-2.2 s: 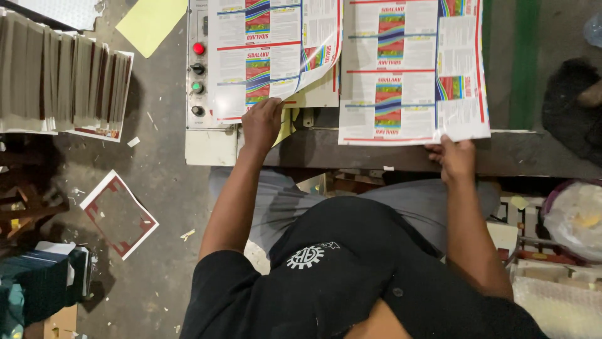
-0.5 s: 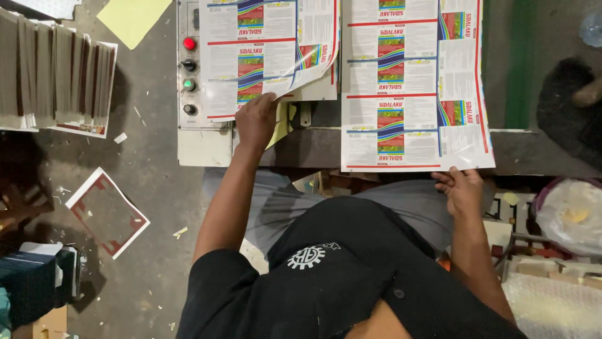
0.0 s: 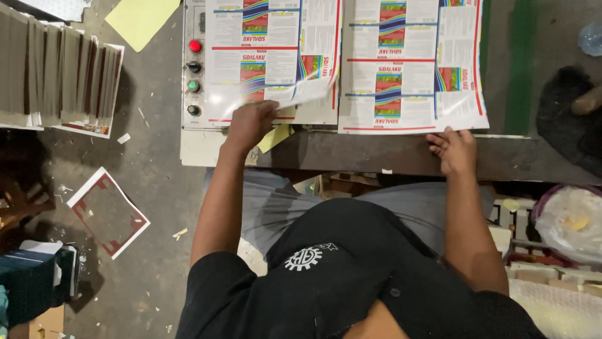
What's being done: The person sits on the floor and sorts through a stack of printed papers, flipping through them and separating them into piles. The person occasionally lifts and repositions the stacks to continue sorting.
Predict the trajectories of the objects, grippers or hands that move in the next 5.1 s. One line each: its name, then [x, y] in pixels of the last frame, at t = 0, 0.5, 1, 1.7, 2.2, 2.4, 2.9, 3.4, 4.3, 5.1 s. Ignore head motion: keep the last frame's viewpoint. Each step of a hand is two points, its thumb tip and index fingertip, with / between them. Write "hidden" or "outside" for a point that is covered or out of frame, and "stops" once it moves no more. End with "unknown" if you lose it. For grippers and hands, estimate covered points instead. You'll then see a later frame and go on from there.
printed label sheet: [412, 52] [439, 25] [439, 25] hidden hidden hidden hidden hidden hidden hidden
printed label sheet: [273, 49] [299, 59] [374, 64] [414, 74] [412, 47] [422, 22] stops
printed label sheet: hidden [218, 68] [218, 68] [275, 46] [275, 45] [278, 51] [333, 61] [411, 82] [415, 35] outside
printed label sheet: hidden hidden hidden hidden hidden hidden [222, 39] [222, 39] [260, 46] [278, 97]
left hand: [280, 115]/[277, 108] [317, 131]/[328, 118] [314, 124]/[310, 109] [279, 99]/[277, 96] [285, 105]/[283, 101] [295, 116]/[295, 108] [351, 141]/[350, 124] [288, 116]/[277, 94] [257, 99]/[259, 93] [327, 139]/[325, 125]
right hand: [448, 127]/[446, 123] [387, 141]/[387, 130] [423, 140]/[421, 135] [451, 164]/[449, 158] [449, 107]/[447, 102] [431, 126]/[434, 118] [396, 135]/[393, 127] [456, 160]/[454, 155] [454, 115]/[449, 112] [398, 134]/[398, 131]

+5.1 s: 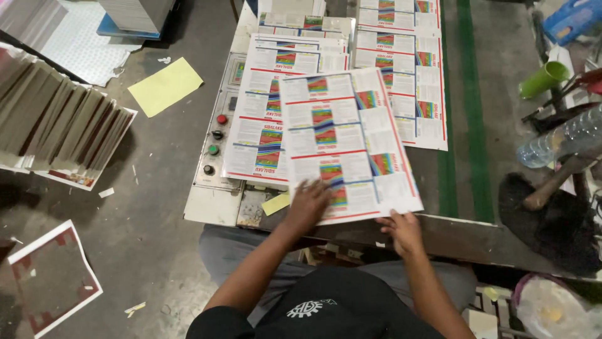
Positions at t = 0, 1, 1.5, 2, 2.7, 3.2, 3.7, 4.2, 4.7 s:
printed label sheet: [346, 143] [407, 145] [438, 90] [438, 90] [438, 90] hidden hidden hidden hidden
printed label sheet: [262, 113] [300, 120] [303, 119] [345, 151] [417, 176] [418, 147] [443, 126] [443, 126] hidden
printed label sheet: hidden hidden hidden [268, 83] [300, 107] [306, 122] [329, 123] [386, 149] [413, 171]
printed label sheet: hidden hidden hidden hidden hidden hidden hidden [283, 119] [297, 121]
left hand: [332, 204]/[332, 192] [290, 172]/[288, 168] [304, 190]/[305, 182] [321, 197]/[323, 189] [275, 171]/[276, 169] [283, 182]/[283, 178] [309, 188]/[316, 177] [312, 189]/[314, 179] [283, 164]/[283, 159]
right hand: [391, 210]/[390, 208] [436, 226]/[435, 221] [412, 208]/[410, 203] [389, 207]/[385, 201] [437, 249]/[436, 244] [428, 206]/[425, 202] [385, 214]/[384, 207] [397, 215]/[394, 210] [431, 245]/[428, 241]

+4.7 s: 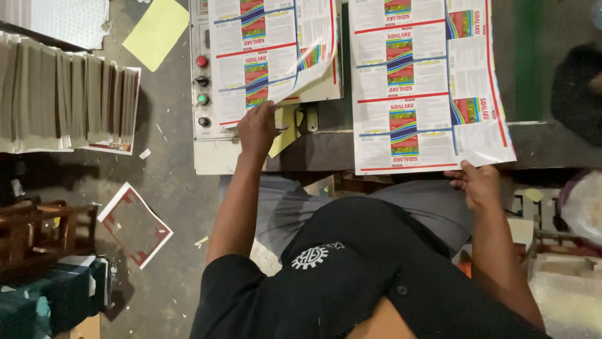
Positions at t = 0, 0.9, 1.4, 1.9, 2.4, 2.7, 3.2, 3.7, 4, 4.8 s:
printed label sheet: [425, 83] [436, 28] [436, 28] hidden hidden hidden hidden hidden hidden hidden
printed label sheet: [273, 52] [306, 65] [365, 76] [418, 79] [406, 61] [410, 39] [410, 39] [410, 39] hidden hidden
printed label sheet: hidden [230, 52] [230, 52] [266, 49] [267, 54] [265, 55] [321, 74] [405, 76] [417, 79] [412, 36]
printed label sheet: hidden hidden hidden hidden hidden hidden [231, 55] [231, 55] [260, 52] [246, 56]
left hand: [273, 108]/[271, 102] [332, 139]/[335, 128] [300, 111]/[293, 95] [278, 111]/[279, 100] [283, 111]/[282, 107] [290, 120]/[291, 112] [357, 158]/[357, 144] [298, 120]/[281, 94] [282, 108]/[280, 105] [289, 116]/[290, 108]
right hand: [464, 161]/[461, 156] [397, 141]/[394, 132] [428, 140]/[425, 136] [468, 162]/[466, 159] [454, 136]/[453, 130] [452, 138]/[452, 130] [402, 140]/[398, 136] [462, 156]/[460, 150] [470, 163]/[467, 158] [457, 131]/[457, 123]

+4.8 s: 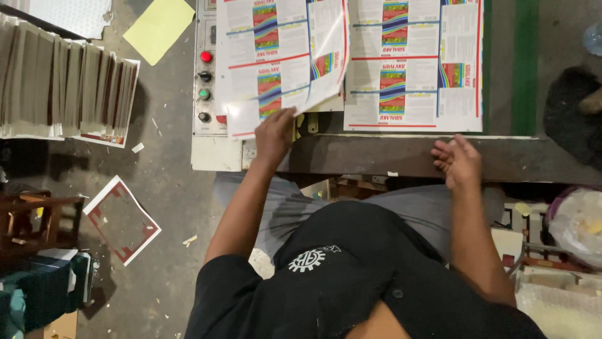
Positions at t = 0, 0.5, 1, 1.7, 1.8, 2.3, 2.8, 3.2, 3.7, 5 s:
printed label sheet: [285, 57] [330, 81] [409, 88] [421, 77] [420, 70] [445, 34] [445, 34] [445, 34] hidden hidden
printed label sheet: hidden [235, 53] [235, 53] [285, 54] [285, 56] [307, 72] [360, 86] [418, 92] [421, 86] [464, 26]
printed label sheet: hidden hidden hidden hidden hidden [237, 56] [237, 56] [237, 56] [285, 57] [380, 80]
left hand: [292, 118]/[293, 109] [363, 164]/[361, 147] [304, 125]/[285, 94] [288, 108]/[287, 107] [290, 111]/[289, 108] [330, 142]/[335, 132] [325, 128]/[320, 113] [295, 123]/[282, 103] [286, 114]/[281, 116] [324, 134]/[322, 124]
right hand: [454, 142]/[454, 135] [388, 148]/[383, 144] [454, 165]/[450, 162] [453, 160]/[451, 156] [452, 146]/[451, 142] [413, 155]/[411, 147] [422, 150]/[418, 147] [462, 169]/[460, 165] [459, 168]/[456, 162] [430, 151]/[430, 144]

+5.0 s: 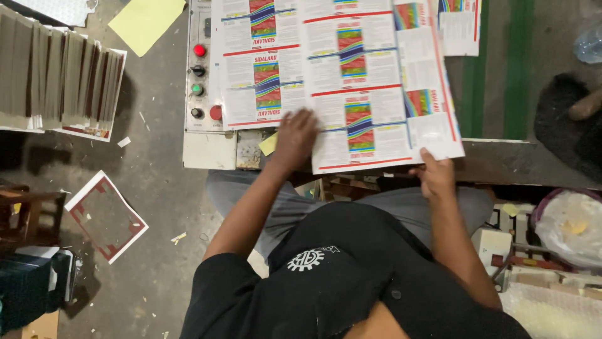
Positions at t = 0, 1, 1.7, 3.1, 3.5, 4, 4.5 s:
printed label sheet: [378, 77] [412, 66] [439, 39] hidden hidden hidden hidden
printed label sheet: [263, 55] [284, 57] [335, 75] [414, 60] [428, 35] [428, 35] hidden
printed label sheet: hidden hidden [235, 52] [275, 46] [290, 54] [356, 67] [420, 88]
printed label sheet: hidden hidden hidden hidden hidden [247, 44] [275, 43]
left hand: [319, 131]/[317, 121] [283, 116]/[282, 110] [354, 165]/[353, 151] [270, 108]/[275, 104] [299, 121]/[302, 110] [334, 142]/[336, 129] [276, 110]/[278, 100]
right hand: [423, 149]/[423, 143] [448, 139]/[449, 134] [392, 155]/[386, 152] [444, 136]/[441, 133] [420, 150]/[417, 141] [409, 145]/[406, 139] [461, 170]/[460, 165]

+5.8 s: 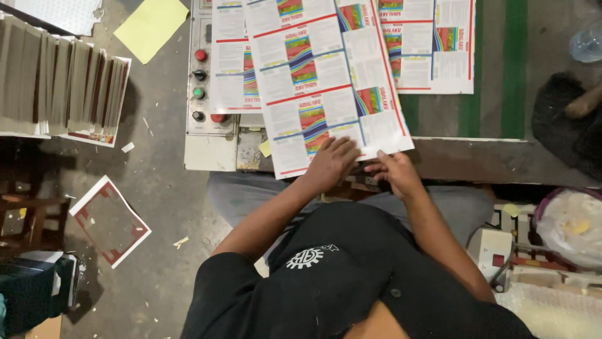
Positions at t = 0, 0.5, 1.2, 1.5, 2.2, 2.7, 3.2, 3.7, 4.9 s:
printed label sheet: [325, 80] [401, 90] [412, 82] [411, 62] [444, 30] [444, 30] hidden hidden hidden
printed label sheet: [232, 55] [232, 55] [285, 58] [282, 61] [328, 82] [398, 93] [416, 94] [409, 48] [459, 11]
printed label sheet: hidden hidden hidden hidden [249, 58] [249, 58] [276, 59] [270, 62] [394, 87]
left hand: [353, 161]/[356, 148] [300, 123]/[280, 94] [288, 114]/[288, 111] [291, 119]/[291, 114] [356, 162]/[356, 146] [299, 125]/[284, 99] [282, 111]/[282, 106] [289, 118]/[287, 112] [299, 118]/[281, 93]
right hand: [381, 153]/[374, 152] [449, 163]/[446, 160] [446, 166]/[444, 161] [448, 136]/[446, 133] [390, 147]/[385, 144] [451, 162]/[447, 159] [458, 169]/[456, 166] [446, 120]/[441, 118] [453, 158]/[451, 152]

